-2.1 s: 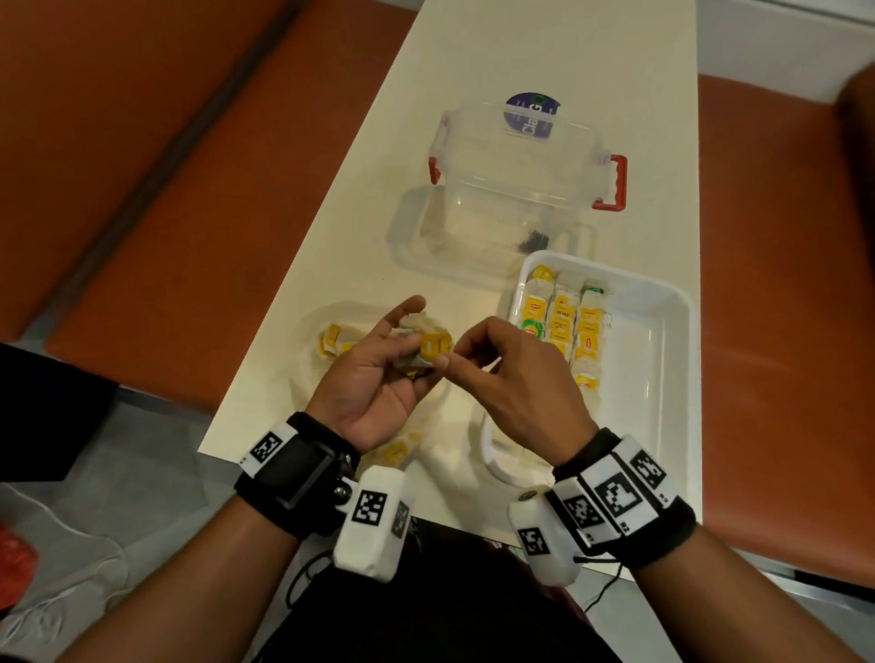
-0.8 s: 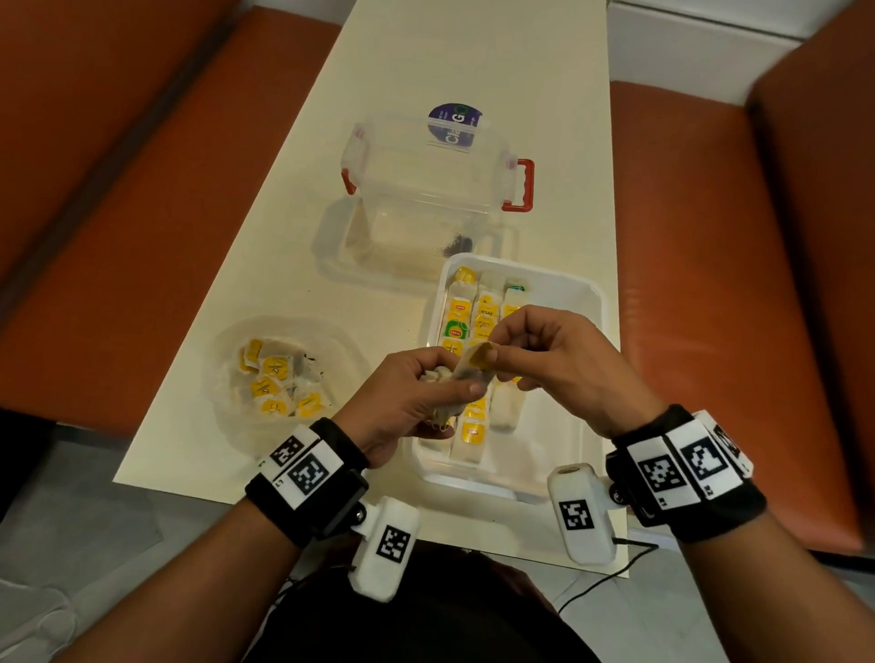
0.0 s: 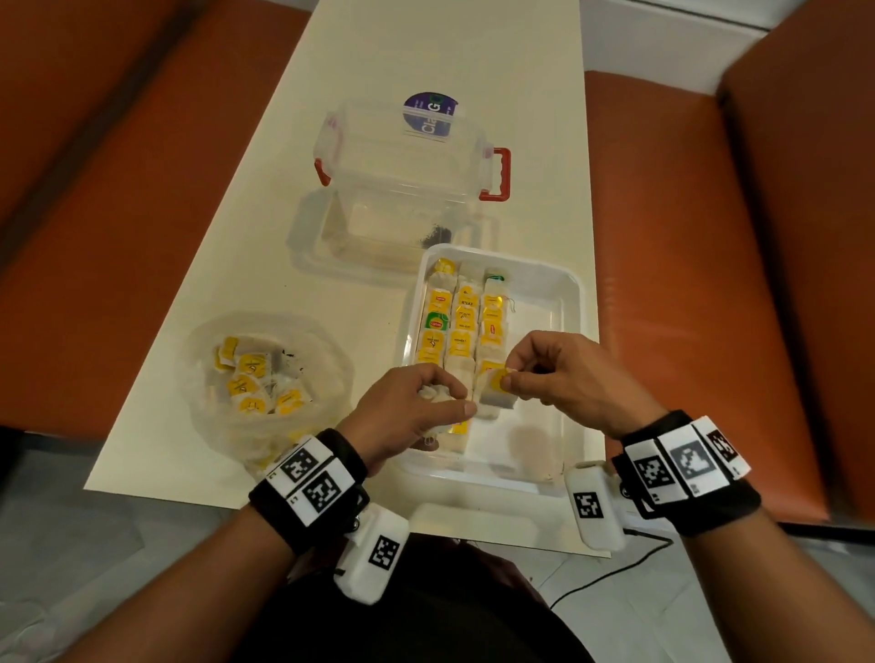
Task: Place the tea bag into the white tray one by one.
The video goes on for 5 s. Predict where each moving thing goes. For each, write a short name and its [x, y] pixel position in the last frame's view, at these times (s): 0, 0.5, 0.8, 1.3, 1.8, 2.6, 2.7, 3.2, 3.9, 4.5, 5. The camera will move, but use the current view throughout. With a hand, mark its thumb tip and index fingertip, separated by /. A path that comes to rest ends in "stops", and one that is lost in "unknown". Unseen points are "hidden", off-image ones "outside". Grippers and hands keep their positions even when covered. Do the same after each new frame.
tea bag with yellow tag: [495, 385] [486, 405] [487, 400] stops
tea bag with yellow tag: hidden hidden hidden [414, 395] [422, 381] [456, 381] [455, 384] [465, 379] [493, 379] [505, 389] [485, 421]
left hand: [478, 403]/[467, 397] [420, 410]/[438, 378] [418, 407]/[432, 374] [430, 398]/[432, 369] [438, 371]/[430, 354] [463, 346]/[477, 347] [462, 348]/[474, 354] [449, 349]/[459, 350] [488, 376]/[496, 369] [464, 384]/[464, 378] [434, 392]/[452, 361]
right hand: [499, 380]/[510, 378] [493, 409]/[494, 405] [489, 400]/[494, 393] [489, 394]/[500, 386] [481, 380]/[498, 382] [466, 379]/[478, 376] [467, 379]/[477, 376] [474, 381]/[486, 366] [506, 384]/[513, 371] [515, 388]/[514, 379] [495, 419]/[493, 414]

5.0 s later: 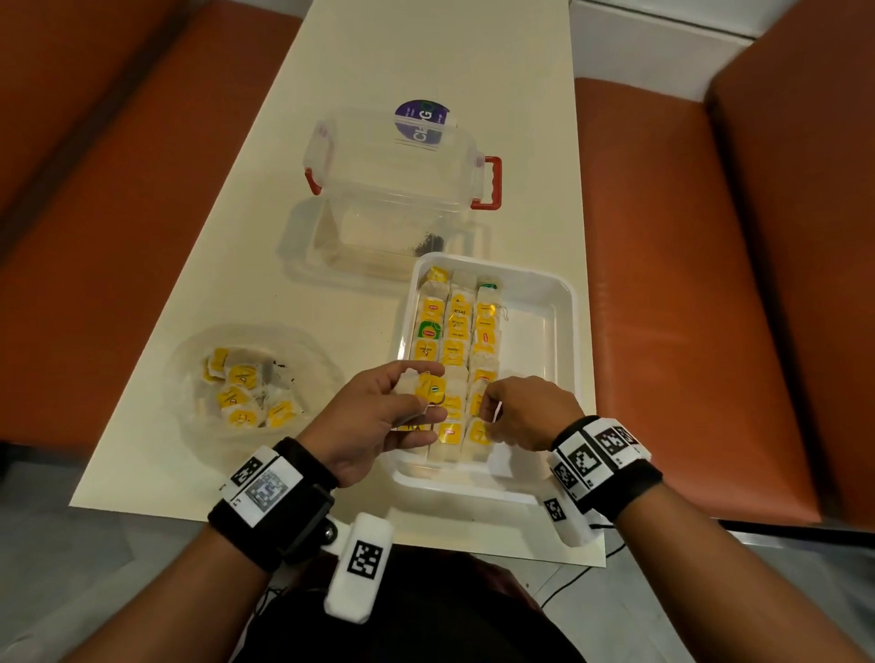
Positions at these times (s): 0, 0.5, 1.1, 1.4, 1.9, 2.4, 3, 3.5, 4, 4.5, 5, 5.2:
tea bag with yellow tag: [422, 387] [421, 384] [431, 384] [444, 384] [450, 382] [442, 385] [464, 402] [471, 397] [483, 403] [483, 415] [476, 437] [479, 438]
tea bag with yellow tag: hidden hidden hidden hidden hidden hidden hidden hidden hidden [415, 424] [400, 401] [403, 403]
left hand: [427, 404]/[445, 372] [436, 392]/[437, 373] [449, 393]/[445, 373] [465, 396]/[461, 374] [451, 387]/[466, 364] [466, 386]/[458, 373] [482, 405]/[446, 393] [488, 423]/[472, 403] [484, 414]/[482, 419] [438, 387]/[437, 394] [418, 368]/[422, 373] [422, 370]/[424, 374]
right hand: [489, 429]/[487, 424] [491, 415]/[494, 408] [468, 363]/[472, 374] [467, 382]/[473, 381] [508, 354]/[510, 353] [556, 326]/[549, 321] [485, 394]/[475, 389] [485, 387]/[484, 387] [489, 394]/[485, 381] [487, 409]/[490, 406] [474, 431]/[472, 424] [477, 432]/[478, 424]

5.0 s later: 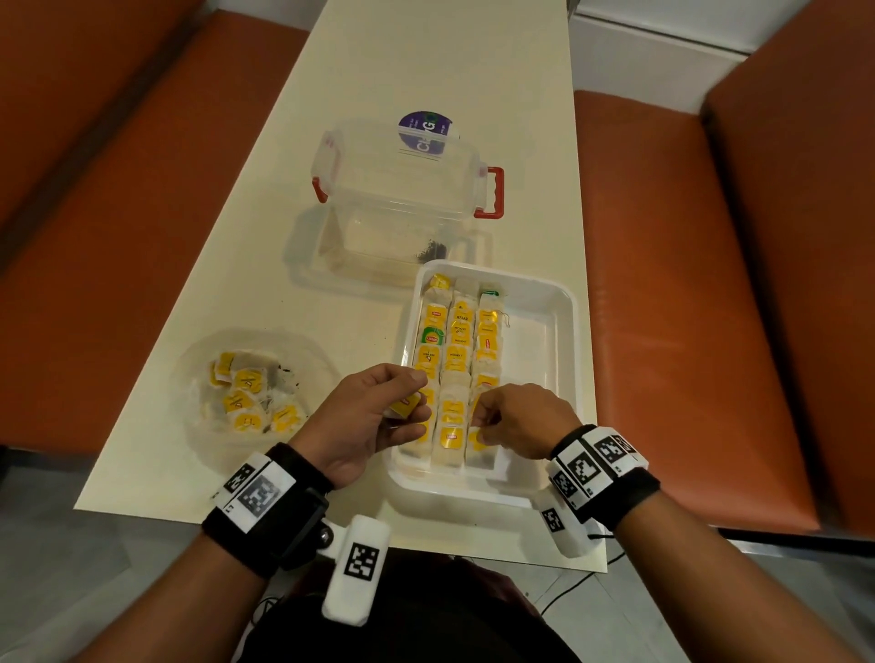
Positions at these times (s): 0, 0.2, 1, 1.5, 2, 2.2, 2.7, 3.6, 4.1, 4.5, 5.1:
tea bag with yellow tag: [405, 405] [408, 407] [438, 396] [462, 401] [475, 386] [474, 381] [488, 369] [494, 367] [510, 347] [515, 328] [514, 311]
left hand: [423, 373]/[427, 378] [427, 374]/[428, 378] [439, 405]/[457, 372] [472, 405]/[476, 372] [491, 404]/[499, 377] [483, 384]/[496, 380] [500, 360]/[506, 368] [523, 355]/[530, 350] [527, 357]/[523, 356] [525, 315]/[523, 332] [494, 315]/[490, 328]
right hand: [476, 435]/[475, 428] [480, 436]/[481, 428] [476, 420]/[486, 413] [479, 390]/[478, 386] [501, 374]/[504, 372] [522, 348]/[520, 349] [513, 361]/[511, 342] [500, 354]/[499, 351] [518, 335]/[522, 333] [522, 319]/[525, 316] [517, 303]/[520, 303]

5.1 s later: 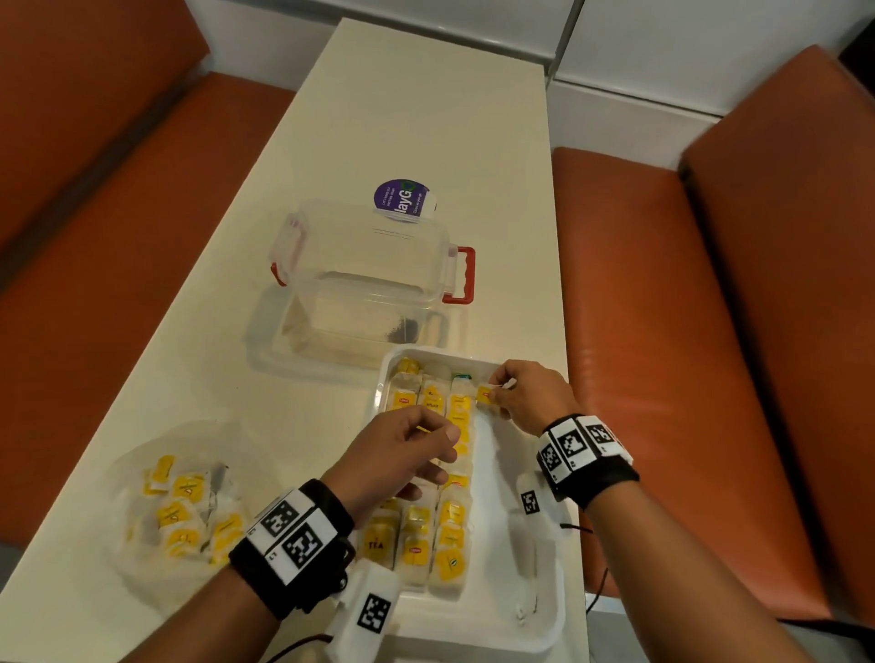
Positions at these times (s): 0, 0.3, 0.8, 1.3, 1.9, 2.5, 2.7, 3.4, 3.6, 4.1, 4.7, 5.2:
tea bag with yellow tag: hidden hidden hidden hidden hidden hidden hidden hidden hidden [201, 517] [170, 506] [218, 539]
left hand: [458, 423]/[454, 433] [433, 434]/[430, 441] [427, 443]/[427, 452] [419, 454]/[419, 464] [331, 446]/[334, 454] [199, 533]/[226, 517] [206, 554]/[231, 526] [232, 561]/[225, 534] [234, 565]/[238, 535] [222, 519]/[217, 510] [168, 492]/[152, 487] [230, 517]/[235, 498]
right hand: [490, 390]/[493, 391] [502, 384]/[496, 384] [503, 386]/[512, 392] [483, 412]/[489, 412] [467, 409]/[479, 399] [244, 570]/[225, 518] [240, 599]/[228, 551] [243, 587]/[258, 574] [243, 591]/[256, 576] [248, 592]/[263, 576] [225, 593]/[242, 539] [213, 535]/[241, 499]

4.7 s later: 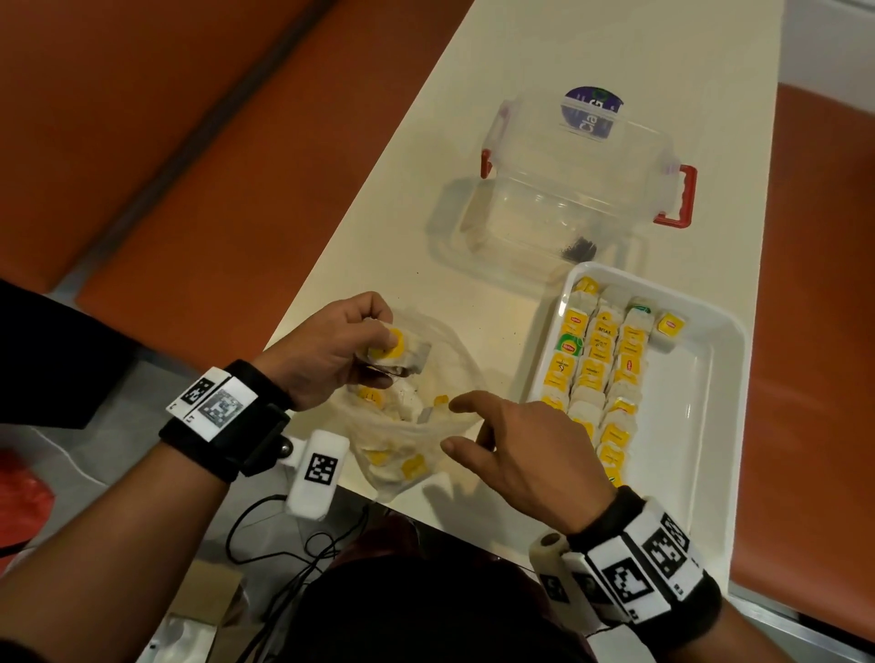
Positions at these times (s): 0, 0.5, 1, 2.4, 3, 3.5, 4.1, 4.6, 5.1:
tea bag with yellow tag: [398, 351] [455, 385] [530, 357] [630, 401] [640, 408] [666, 398] [667, 361] [666, 341] [663, 339]
tea bag with yellow tag: hidden [420, 359] [485, 354] [590, 377] [594, 389] [600, 392] [561, 390] [555, 382] [558, 376]
left hand: [399, 339]/[385, 332] [468, 369]/[464, 356] [529, 375]/[532, 340] [623, 396]/[622, 398] [639, 396]/[621, 407] [651, 405]/[639, 405] [604, 389]/[595, 407] [599, 378]/[592, 394] [606, 371]/[593, 386]
right hand: [440, 434]/[444, 398] [466, 377]/[471, 358] [543, 366]/[539, 354] [643, 390]/[649, 387] [652, 399]/[648, 390] [673, 382]/[680, 377] [669, 358]/[675, 356] [681, 340]/[682, 336] [679, 335]/[679, 330]

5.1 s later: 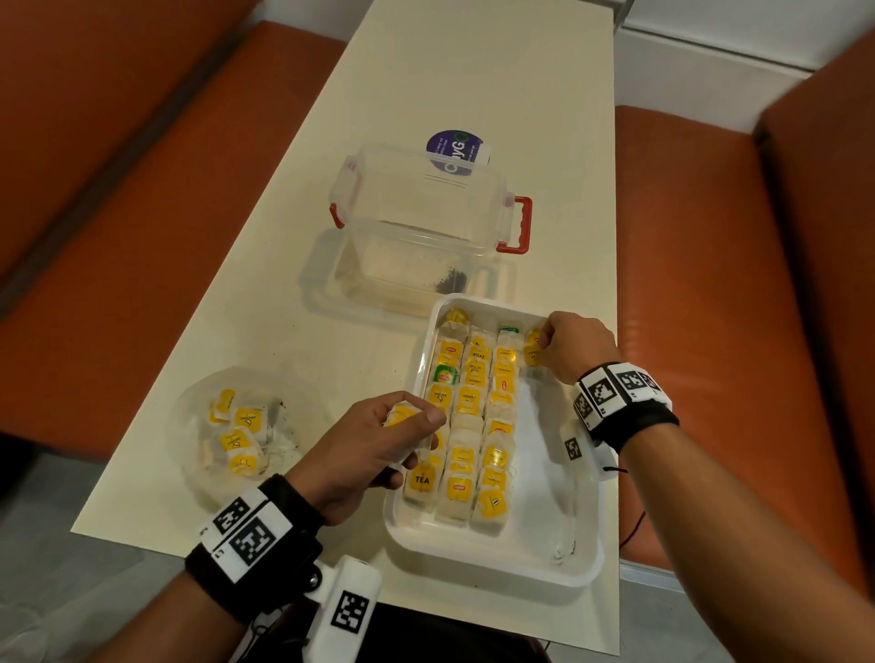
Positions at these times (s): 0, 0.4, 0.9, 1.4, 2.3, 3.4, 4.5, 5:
tea bag with yellow tag: [402, 416] [415, 415] [438, 402] [489, 409] [547, 412] [535, 376] stops
tea bag with yellow tag: hidden hidden hidden [448, 428] [450, 451] [442, 458] [428, 438] [438, 437]
left hand: [440, 405]/[442, 418] [438, 434]/[452, 406] [445, 410]/[465, 406] [499, 427]/[501, 430] [499, 446]/[498, 437] [461, 452]/[455, 450] [432, 438]/[456, 434] [453, 440]/[457, 433]
right hand: [546, 349]/[544, 345] [555, 348]/[550, 346] [523, 354]/[534, 352] [491, 395]/[492, 394] [555, 406]/[557, 396] [551, 373]/[544, 371] [532, 381]/[522, 379] [538, 382]/[528, 382]

